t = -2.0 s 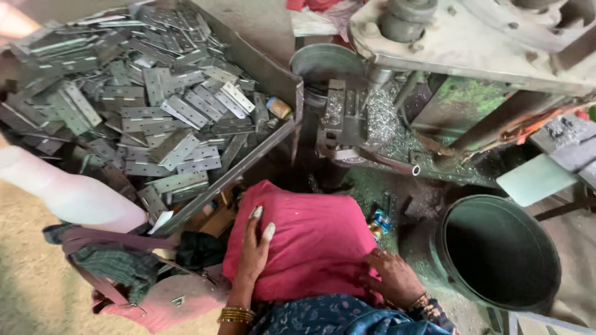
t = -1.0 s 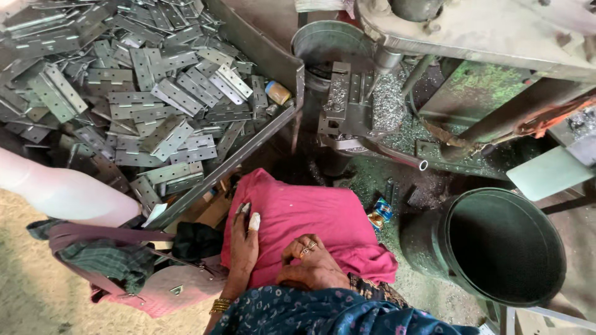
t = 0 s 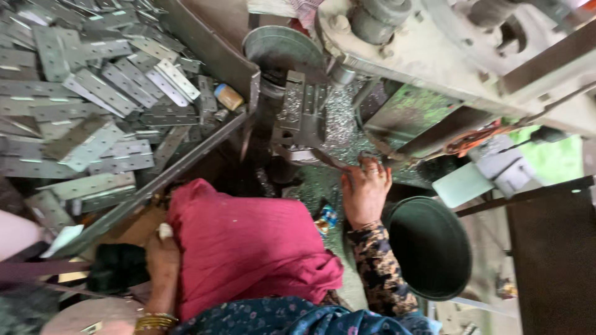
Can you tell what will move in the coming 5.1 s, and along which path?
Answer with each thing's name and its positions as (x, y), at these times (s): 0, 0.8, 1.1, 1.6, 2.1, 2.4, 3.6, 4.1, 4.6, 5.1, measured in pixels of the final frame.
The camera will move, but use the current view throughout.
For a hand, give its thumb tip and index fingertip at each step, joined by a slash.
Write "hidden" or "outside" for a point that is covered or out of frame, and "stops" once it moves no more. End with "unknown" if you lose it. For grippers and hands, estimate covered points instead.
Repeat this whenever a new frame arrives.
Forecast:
steel butt hinge: (173, 82) (173, 82) (173, 82) (173, 82) (173, 82) (160, 80) (158, 80) (157, 77) (146, 84) (149, 86)
metal drill press lever: (335, 162) (334, 163) (335, 164) (332, 164) (334, 164) (333, 164) (334, 164) (335, 167) (353, 189) (350, 184)
left hand: (166, 224)/(162, 227) (169, 197)/(158, 196) (168, 208)/(160, 203) (161, 214)/(157, 210) (211, 100)/(167, 75) (207, 113)/(170, 79) (170, 95)/(154, 73) (169, 107)/(163, 85) (161, 130)/(148, 100) (165, 131)/(145, 101)
right hand: (344, 175)/(348, 165) (341, 176)/(341, 168) (343, 175)/(343, 167) (347, 158)/(352, 160) (347, 157)/(355, 161) (348, 158)/(353, 161) (347, 159)/(352, 162) (357, 168)/(362, 170) (386, 194)/(390, 195) (383, 191)/(387, 190)

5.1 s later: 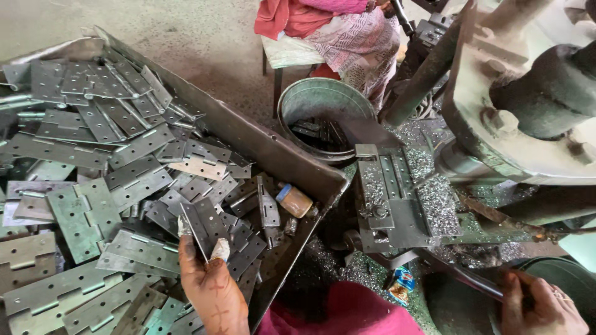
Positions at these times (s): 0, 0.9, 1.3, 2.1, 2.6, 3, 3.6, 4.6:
steel butt hinge: (205, 228) (209, 225) (210, 226) (209, 224) (211, 224) (245, 208) (252, 213) (242, 225)
metal drill press lever: (466, 276) (467, 274) (466, 274) (471, 276) (472, 280) (477, 286) outside hidden
left hand: (223, 259)/(192, 223) (225, 256)/(194, 226) (225, 258)/(196, 223) (227, 248)/(200, 220) (222, 240)/(198, 220) (261, 236)/(255, 208) (254, 228)/(249, 209) (252, 234)/(251, 214)
right hand: (513, 278)/(516, 276) (516, 277)/(519, 276) (516, 274)/(517, 272) (524, 269)/(525, 269) (513, 276)/(511, 272) (503, 266)/(498, 268) (472, 258)/(478, 266) outside

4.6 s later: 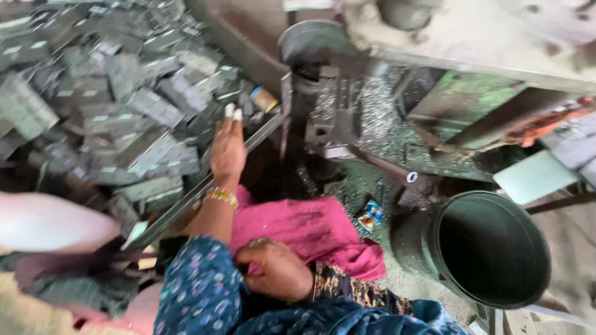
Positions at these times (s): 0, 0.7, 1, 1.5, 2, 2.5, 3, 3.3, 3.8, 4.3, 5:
steel butt hinge: (226, 114) (231, 114) (230, 114) (230, 114) (273, 112) (346, 119) (348, 130) stops
metal drill press lever: (384, 164) (384, 164) (384, 164) (378, 171) (377, 172) (374, 172) (369, 168) (374, 176) (381, 182) (380, 180) (373, 175)
left hand: (239, 132)/(241, 118) (240, 136)/(240, 118) (236, 134)/(236, 118) (235, 134)/(235, 117) (263, 116)/(263, 105) (348, 151)/(351, 131) (269, 138)/(234, 120) (254, 155)/(228, 146) (263, 160)/(239, 148) (269, 164)/(248, 147) (269, 150)/(254, 137)
right hand: (249, 276)/(240, 264) (303, 219)/(332, 142) (370, 154)/(378, 143) (376, 177)/(383, 170) (376, 178)/(382, 169) (377, 183)/(382, 172) (387, 182)/(391, 178) (406, 194)/(409, 191) (419, 194)/(424, 191) (411, 191)/(416, 189) (396, 183)/(400, 181)

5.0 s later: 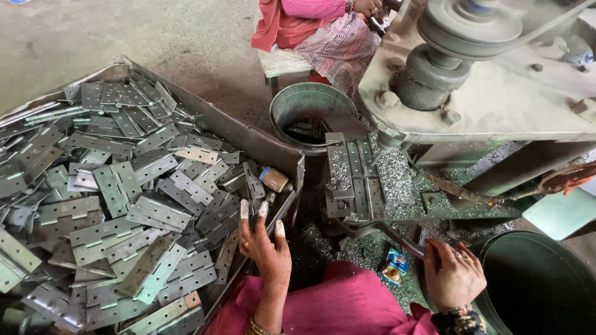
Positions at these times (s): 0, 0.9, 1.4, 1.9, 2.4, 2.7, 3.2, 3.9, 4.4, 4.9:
steel butt hinge: (368, 198) (368, 198) (368, 198) (368, 198) (368, 198) (368, 198) (368, 198) (360, 172) (361, 173) (361, 167)
metal drill press lever: (405, 242) (395, 236) (392, 237) (416, 255) (416, 255) (416, 255) (393, 237) (380, 250) (387, 235) (384, 245)
left hand: (281, 227)/(263, 216) (282, 227)/(269, 210) (277, 218)/(266, 206) (276, 277)/(264, 263) (265, 296)/(251, 284) (272, 293)/(264, 280) (314, 242)/(305, 227) (364, 190)/(346, 173) (363, 192)/(348, 172) (358, 182)/(348, 164)
right hand: (428, 244)/(432, 241) (406, 248)/(416, 244) (400, 251)/(408, 241) outside outside outside (403, 255)/(411, 241) (389, 269)/(397, 260) (395, 250)/(400, 240) (386, 260)/(394, 258)

